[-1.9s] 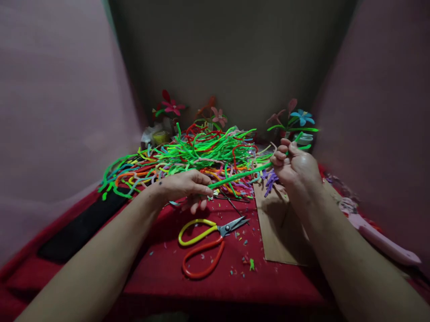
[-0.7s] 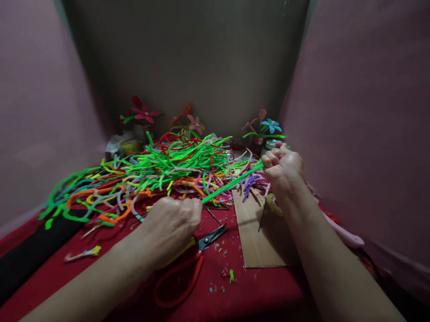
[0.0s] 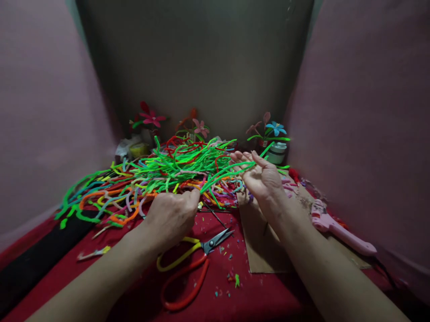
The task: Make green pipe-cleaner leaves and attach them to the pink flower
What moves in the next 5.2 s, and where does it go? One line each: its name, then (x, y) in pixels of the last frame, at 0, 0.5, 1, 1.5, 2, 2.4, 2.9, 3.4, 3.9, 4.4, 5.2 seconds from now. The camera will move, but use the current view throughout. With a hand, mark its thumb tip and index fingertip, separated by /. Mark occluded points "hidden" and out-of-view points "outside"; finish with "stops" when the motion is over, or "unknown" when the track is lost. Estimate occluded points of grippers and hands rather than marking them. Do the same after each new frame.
bunch of green pipe cleaners: (232, 172) (234, 168) (236, 166) (216, 184) (207, 195) (206, 191) (204, 189) (201, 189) (201, 190) (201, 190) (207, 188)
left hand: (185, 203)/(191, 206) (190, 203)/(195, 203) (191, 189)/(190, 193) (202, 186)/(200, 187) (208, 194)/(208, 198) (208, 192)/(204, 199) (207, 192)/(200, 195) (203, 190)/(203, 195) (202, 193)/(197, 201) (201, 192)/(200, 198) (199, 198)/(202, 194)
right hand: (249, 152)/(252, 153) (238, 158)/(237, 162) (242, 155)/(241, 162) (219, 173)/(217, 179) (207, 186)/(208, 189) (208, 192)/(208, 183) (206, 190)/(200, 187) (204, 192)/(202, 186) (202, 192)/(202, 202) (203, 193)/(205, 201) (208, 182)/(213, 205)

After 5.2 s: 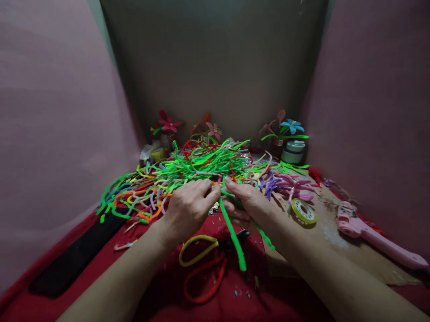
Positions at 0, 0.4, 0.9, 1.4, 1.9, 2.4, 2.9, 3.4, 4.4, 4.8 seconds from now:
bunch of green pipe cleaners: (223, 187) (220, 189) (219, 190) (202, 187) (219, 191) (219, 194) (220, 193) (225, 194) (208, 213) (214, 198)
left hand: (216, 197)/(218, 193) (215, 193)/(221, 187) (220, 194)/(217, 196) (206, 179)/(201, 184) (219, 193)/(218, 194) (220, 199)/(222, 187) (215, 194)/(221, 186) (206, 177)/(211, 179) (195, 167)/(194, 172) (185, 160)/(186, 164)
right hand: (224, 182)/(230, 204) (217, 194)/(219, 208) (217, 201)/(217, 213) (219, 211)/(206, 214) (217, 198)/(216, 198) (219, 188)/(221, 194) (222, 186)/(232, 196) (223, 189)/(225, 195) (209, 212)/(211, 214) (214, 199)/(217, 198)

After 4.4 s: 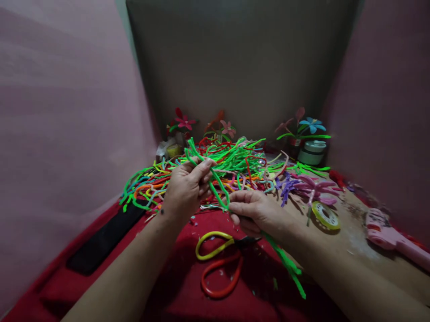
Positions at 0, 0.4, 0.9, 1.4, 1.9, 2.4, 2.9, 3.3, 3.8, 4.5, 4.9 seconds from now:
bunch of green pipe cleaners: (227, 208) (234, 194) (244, 184) (237, 196) (229, 206) (236, 198) (227, 208) (232, 195) (234, 193) (223, 185) (216, 178)
left hand: (215, 162)/(214, 167) (206, 155)/(206, 159) (210, 159)/(213, 164) (203, 156)/(206, 162) (203, 153)/(206, 158) (200, 153)/(204, 158) (197, 149)/(200, 157) (201, 154)/(200, 144) (241, 185)/(225, 196) (229, 175)/(218, 184) (219, 171)/(212, 177)
right hand: (227, 208)/(229, 210) (233, 195)/(235, 195) (242, 185)/(238, 180) (236, 195)/(240, 193) (228, 206)/(233, 210) (235, 197)/(239, 198) (227, 206)/(230, 209) (233, 202)/(239, 207) (234, 198)/(238, 200) (231, 206)/(225, 207) (230, 211)/(226, 211)

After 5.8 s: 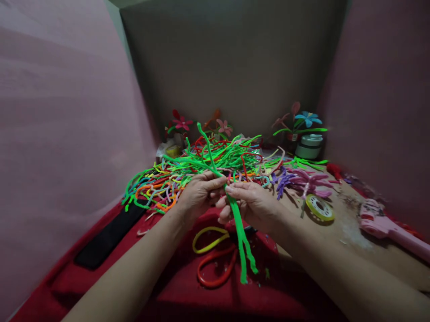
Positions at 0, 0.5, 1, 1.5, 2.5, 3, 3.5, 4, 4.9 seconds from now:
left hand: (227, 179)/(223, 183) (229, 180)/(225, 182) (232, 181)/(225, 186) (230, 178)/(228, 182) (228, 189)/(229, 187) (231, 184)/(229, 186) (236, 185)/(231, 197) (233, 187)/(228, 199) (231, 186)/(224, 184)
right hand: (226, 191)/(224, 196) (227, 193)/(229, 191) (230, 194)/(231, 194) (235, 188)/(236, 188) (233, 194)/(231, 195) (234, 193)/(233, 194) (233, 186)/(237, 196) (234, 191)/(234, 200) (230, 190)/(233, 198)

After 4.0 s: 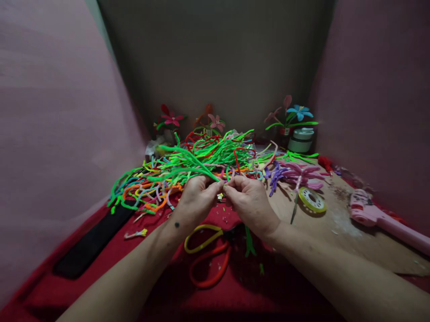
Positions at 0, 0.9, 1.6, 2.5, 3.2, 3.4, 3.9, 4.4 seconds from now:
bunch of green pipe cleaners: (224, 183) (219, 181) (223, 179) (214, 180) (193, 177) (190, 175) (187, 175) (201, 176)
left hand: (225, 183)/(219, 196) (222, 182)/(215, 181) (221, 180)/(229, 177) (217, 172)/(212, 178) (190, 162)/(186, 165) (185, 161)/(181, 163) (180, 157)/(177, 161) (204, 167)/(202, 174)
right hand: (226, 187)/(226, 197) (221, 186)/(224, 195) (228, 183)/(228, 188) (218, 193)/(216, 194) (212, 207)/(209, 214) (212, 201)/(210, 211) (214, 204)/(213, 203) (217, 187)/(209, 195)

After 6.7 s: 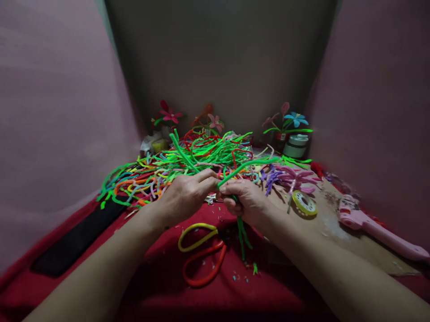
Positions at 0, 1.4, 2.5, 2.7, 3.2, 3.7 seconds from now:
bunch of green pipe cleaners: (219, 186) (229, 170) (222, 179) (220, 179) (209, 179) (215, 183)
left hand: (207, 187)/(217, 191) (215, 177)/(213, 175) (226, 181)/(219, 186) (218, 175)/(213, 181) (213, 177)/(207, 186) (216, 185)/(207, 197)
right hand: (222, 193)/(228, 196) (232, 174)/(229, 181) (224, 183)/(230, 199) (221, 185)/(217, 191) (213, 198)/(216, 209) (223, 184)/(215, 176)

